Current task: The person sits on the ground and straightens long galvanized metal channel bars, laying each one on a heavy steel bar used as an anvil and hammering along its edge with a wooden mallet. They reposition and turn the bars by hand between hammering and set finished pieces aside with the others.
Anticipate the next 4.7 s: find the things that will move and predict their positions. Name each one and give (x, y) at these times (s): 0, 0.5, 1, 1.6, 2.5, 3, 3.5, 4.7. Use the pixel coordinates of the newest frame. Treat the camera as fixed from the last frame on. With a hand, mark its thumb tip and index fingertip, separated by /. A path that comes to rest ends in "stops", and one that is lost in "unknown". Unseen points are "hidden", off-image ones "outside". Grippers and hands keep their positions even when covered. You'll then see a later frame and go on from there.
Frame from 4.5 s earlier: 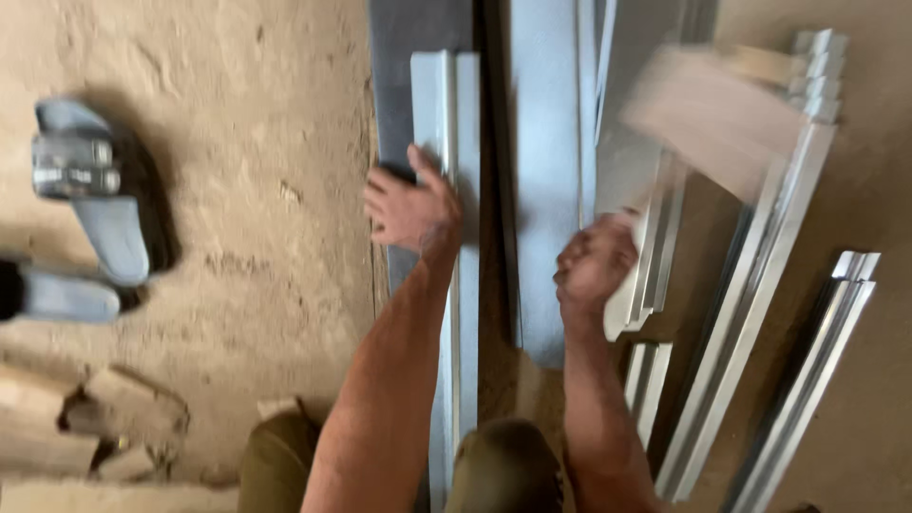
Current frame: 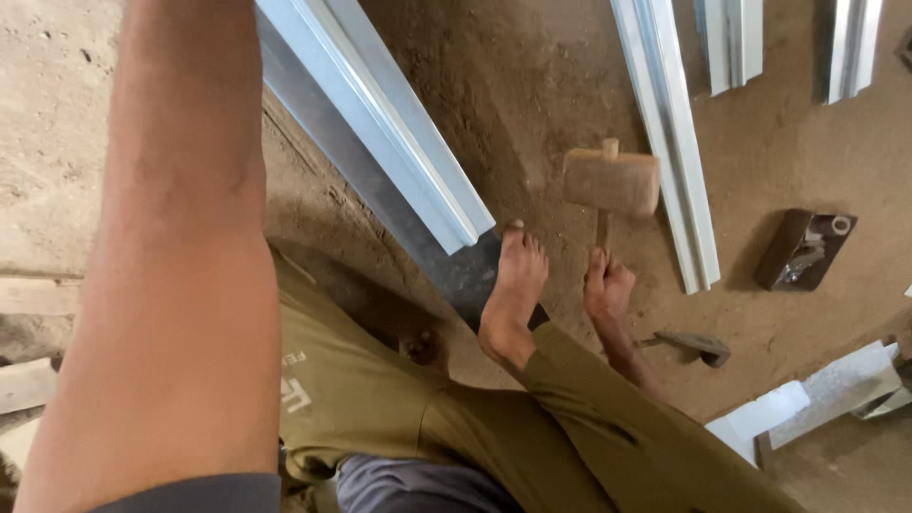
wooden mallet: (610, 188) (607, 208) (607, 208) (607, 208) (607, 208) (576, 218) (684, 224) hidden
galvanized metal channel bar: hidden outside outside outside outside (349, 68) (345, 58) outside
right hand: (591, 250)/(588, 263) (569, 178)/(587, 158) (410, 168)/(436, 89) (425, 205)/(462, 157) (575, 241)/(612, 235) (590, 306)/(593, 302) (619, 268)/(608, 268) outside

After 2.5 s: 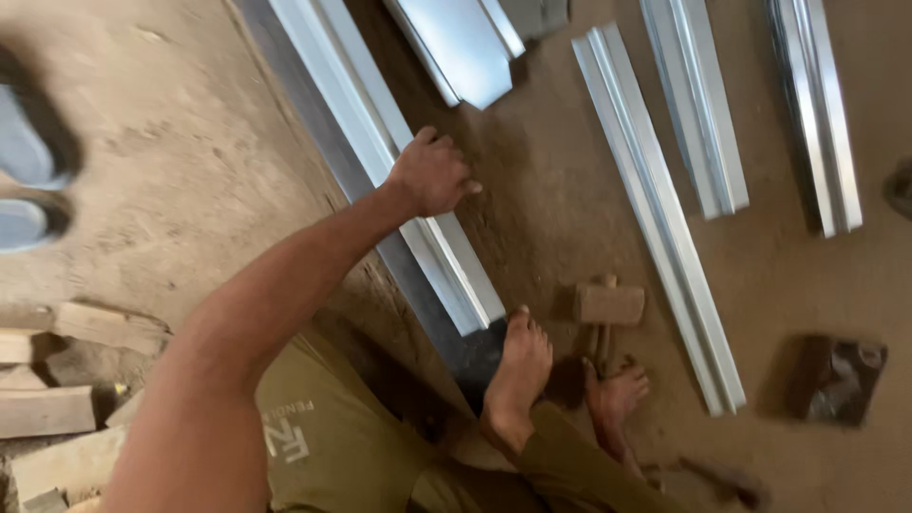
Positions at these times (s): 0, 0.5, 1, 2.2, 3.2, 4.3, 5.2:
wooden mallet: (608, 311) (578, 310) (677, 323) outside outside (668, 10) (481, 151)
galvanized metal channel bar: (373, 131) (400, 178) (399, 171) (335, 53) (335, 35) hidden (386, 162)
left hand: (476, 184)/(455, 175) (493, 194)/(448, 213) (493, 199)/(449, 223) outside/(234, 11) outside unknown
right hand: (589, 345)/(626, 343) (598, 406)/(602, 404) (626, 369)/(617, 370) outside outside/(444, 8) (517, 135)/(506, 151) (546, 219)/(534, 229)

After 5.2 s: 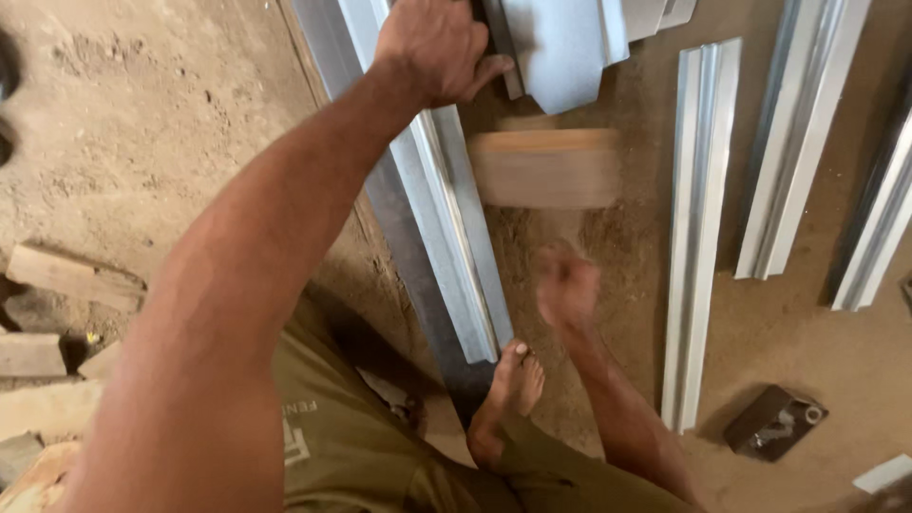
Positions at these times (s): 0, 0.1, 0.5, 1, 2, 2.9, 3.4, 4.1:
wooden mallet: (547, 174) (755, 189) (769, 354) (754, 287) (584, 340) (618, 357) stops
galvanized metal channel bar: (428, 150) (429, 154) (434, 173) (440, 195) hidden (423, 154) (545, 114) (700, 276)
right hand: (597, 269)/(577, 266) (616, 283)/(592, 277) (606, 315)/(585, 312) (637, 357)/(610, 355) (597, 397)/(588, 395) (465, 262)/(494, 227) (591, 283)/(614, 256) (677, 408)/(706, 389)

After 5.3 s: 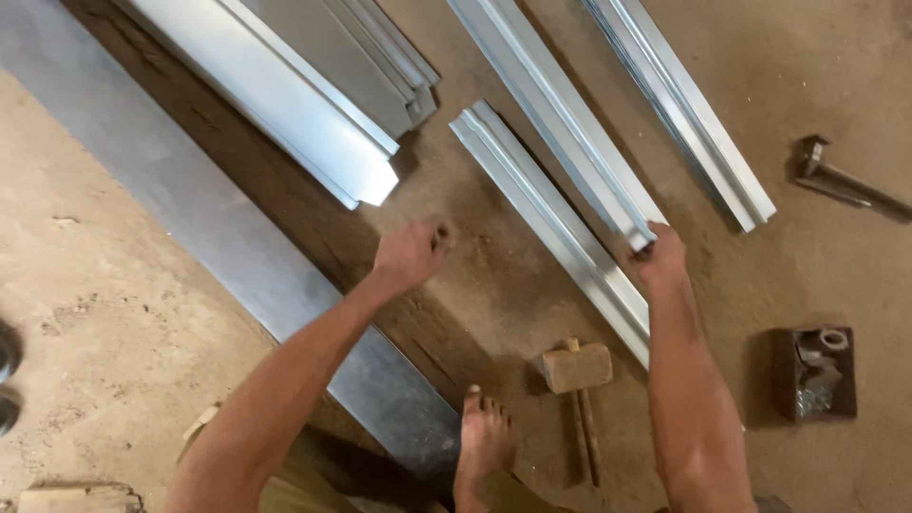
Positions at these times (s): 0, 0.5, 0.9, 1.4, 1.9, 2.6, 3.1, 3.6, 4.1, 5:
wooden mallet: (577, 373) (577, 373) (577, 373) (577, 373) (577, 373) (581, 362) (702, 486) (494, 399) (554, 314) outside
galvanized metal channel bar: (549, 97) (402, 162) (227, 215) (242, 239) (254, 265) (297, 309) (298, 309) (292, 308) (256, 288) (192, 173)
left hand: (454, 238)/(442, 233) (419, 88)/(401, 109) (281, 214)/(221, 209) (257, 174)/(168, 147) (284, 187)/(181, 159) (426, 307)/(393, 332) (427, 303)/(394, 328) (425, 304)/(401, 326) (407, 290)/(388, 291) (111, 114)/(124, 171)
right hand: (645, 213)/(641, 219) (436, 347)/(451, 324) (402, 397)/(413, 344) (405, 394)/(422, 344) (431, 402)/(442, 358) (580, 435)/(586, 435) (558, 458)/(566, 469) (567, 444)/(573, 459) (555, 385)/(554, 404) (220, 63)/(230, 96)

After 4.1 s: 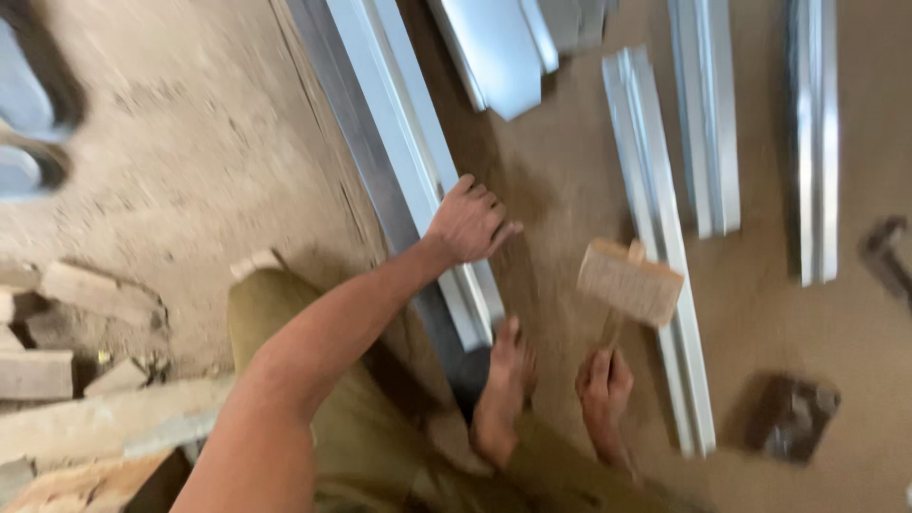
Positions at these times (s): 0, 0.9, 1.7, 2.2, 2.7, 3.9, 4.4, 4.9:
wooden mallet: (628, 288) outside outside outside outside (556, 52) (795, 4) (667, 100)
galvanized metal channel bar: (410, 150) (379, 45) (377, 35) (377, 34) (376, 29) (391, 66) (404, 93) (401, 122)
left hand: (509, 213)/(484, 207) outside outside outside outside outside outside (455, 13)/(415, 18)
right hand: (602, 350)/(593, 366) outside outside outside outside (509, 111)/(512, 141) (581, 136)/(561, 165) (616, 207)/(597, 228)

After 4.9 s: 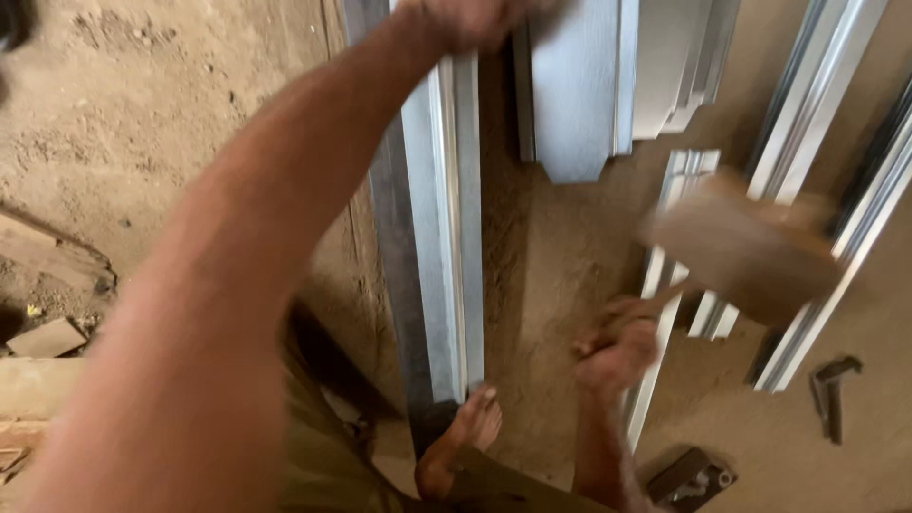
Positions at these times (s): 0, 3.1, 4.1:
wooden mallet: (738, 254) (577, 405) (589, 409)
galvanized metal channel bar: (442, 157) (445, 230) outside
left hand: (549, 60)/(497, 36) (480, 255)/(508, 223) unknown
right hand: (639, 335)/(611, 337) (539, 426)/(528, 432) (449, 352)/(503, 303)

